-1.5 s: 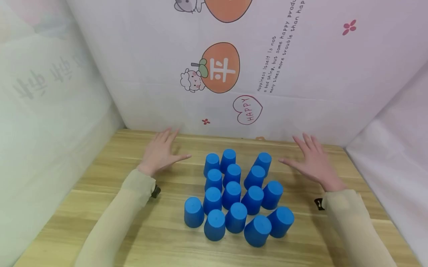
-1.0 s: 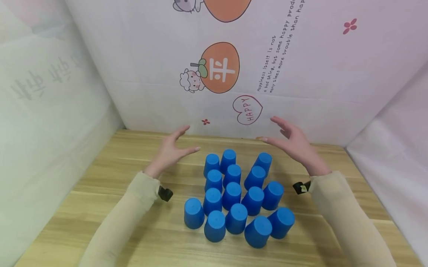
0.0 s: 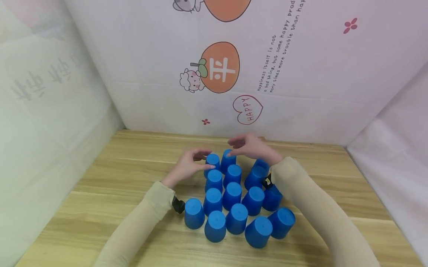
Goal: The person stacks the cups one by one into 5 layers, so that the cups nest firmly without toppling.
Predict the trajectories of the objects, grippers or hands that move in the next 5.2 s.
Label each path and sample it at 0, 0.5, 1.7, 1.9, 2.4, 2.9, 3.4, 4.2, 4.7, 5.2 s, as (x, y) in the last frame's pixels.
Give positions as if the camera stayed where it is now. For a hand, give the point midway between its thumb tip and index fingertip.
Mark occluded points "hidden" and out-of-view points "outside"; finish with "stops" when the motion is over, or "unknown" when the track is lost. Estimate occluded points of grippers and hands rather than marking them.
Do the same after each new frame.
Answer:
blue plastic cup: (212, 163) (195, 154) (181, 145) stops
blue plastic cup: (228, 159) (226, 159) (207, 133) (205, 137) (198, 137) (197, 144) stops
left hand: (217, 158) (200, 147) (184, 139) (183, 139) (183, 139) (183, 139) (181, 136) (206, 147) (217, 166) (222, 174)
right hand: (232, 148) (231, 155) (214, 127) (212, 131) (205, 131) (201, 138) (201, 133) (254, 115) (270, 147) (267, 158)

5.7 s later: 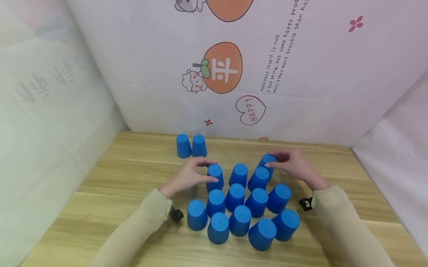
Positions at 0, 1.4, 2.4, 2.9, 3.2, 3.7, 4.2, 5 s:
blue plastic cup: (215, 177) (215, 147) stops
blue plastic cup: (267, 163) (267, 163) (267, 163) (267, 163) (267, 163) (267, 164) (261, 154) (236, 142)
left hand: (221, 171) (220, 141) (211, 147) (205, 181) (203, 198) (203, 208) stops
right hand: (271, 159) (271, 160) (271, 159) (271, 159) (272, 159) (272, 159) (267, 147) (241, 135)

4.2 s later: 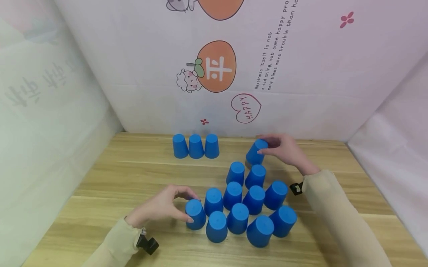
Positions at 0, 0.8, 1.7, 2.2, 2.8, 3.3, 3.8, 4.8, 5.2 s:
blue plastic cup: (257, 152) (232, 141) (228, 147) stops
blue plastic cup: (256, 176) (256, 176) (256, 176) (256, 176) (254, 177) (254, 177) (255, 161) (244, 147) (244, 148)
right hand: (262, 145) (237, 134) (237, 132) (258, 143) (260, 173) (260, 174) (260, 155) (250, 141) (251, 141)

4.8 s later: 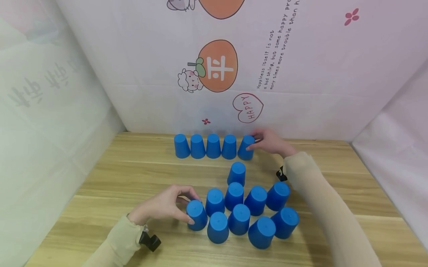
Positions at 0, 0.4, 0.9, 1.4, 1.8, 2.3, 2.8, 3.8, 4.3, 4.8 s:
blue plastic cup: (197, 215) (194, 209) (187, 162) (186, 138) (187, 129) stops
blue plastic cup: (278, 196) (278, 196) (278, 196) (278, 196) (278, 196) (278, 196) (278, 196) (270, 165) (254, 142) (243, 131)
left hand: (201, 211) (198, 204) (192, 155) (189, 132) (189, 122) (190, 121) (189, 121) (181, 129) (201, 158) (217, 193)
right hand: (252, 141) (253, 142) (266, 146) (279, 169) (282, 185) (282, 191) (283, 193) (277, 161) (261, 137) (248, 125)

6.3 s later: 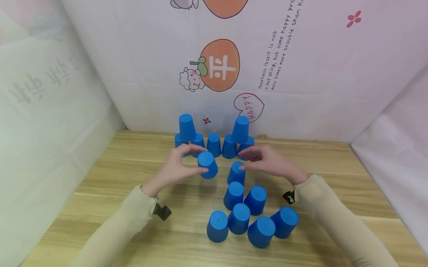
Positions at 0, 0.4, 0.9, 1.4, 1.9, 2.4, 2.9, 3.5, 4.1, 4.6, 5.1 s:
blue plastic cup: (207, 165) (204, 134) (202, 111) (204, 125) stops
blue plastic cup: (237, 173) (236, 173) (237, 173) (236, 173) (235, 170) (236, 137) (231, 111) (223, 126) stops
blue plastic cup: (217, 226) (217, 226) (217, 226) (217, 226) (217, 226) (217, 226) (217, 226) (217, 226) (217, 226) (218, 227) (215, 214)
left hand: (211, 160) (208, 128) (203, 104) (207, 119) (208, 120) (208, 117) (210, 139) (217, 182) (226, 214) (228, 223) (224, 211)
right hand: (245, 160) (242, 165) (242, 167) (241, 168) (240, 163) (247, 130) (242, 102) (228, 117) (226, 120) (233, 115) (243, 120)

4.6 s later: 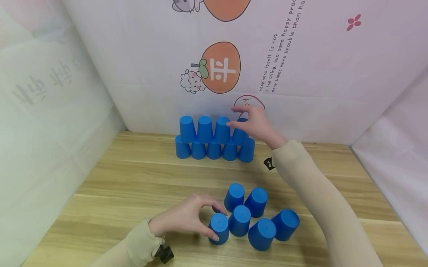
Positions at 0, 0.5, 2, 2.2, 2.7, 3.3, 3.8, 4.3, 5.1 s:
blue plastic cup: (219, 228) (216, 216) (194, 133) (191, 121) (193, 107) stops
blue plastic cup: (257, 202) (257, 202) (257, 202) (257, 202) (257, 202) (257, 202) (256, 202) (259, 194) (254, 133)
left hand: (228, 225) (224, 212) (198, 125) (194, 113) (196, 96) (197, 97) (194, 97) (196, 101) (241, 187)
right hand: (233, 117) (243, 122) (258, 172) (258, 177) (261, 187) (264, 197) (263, 197) (267, 186) (263, 125)

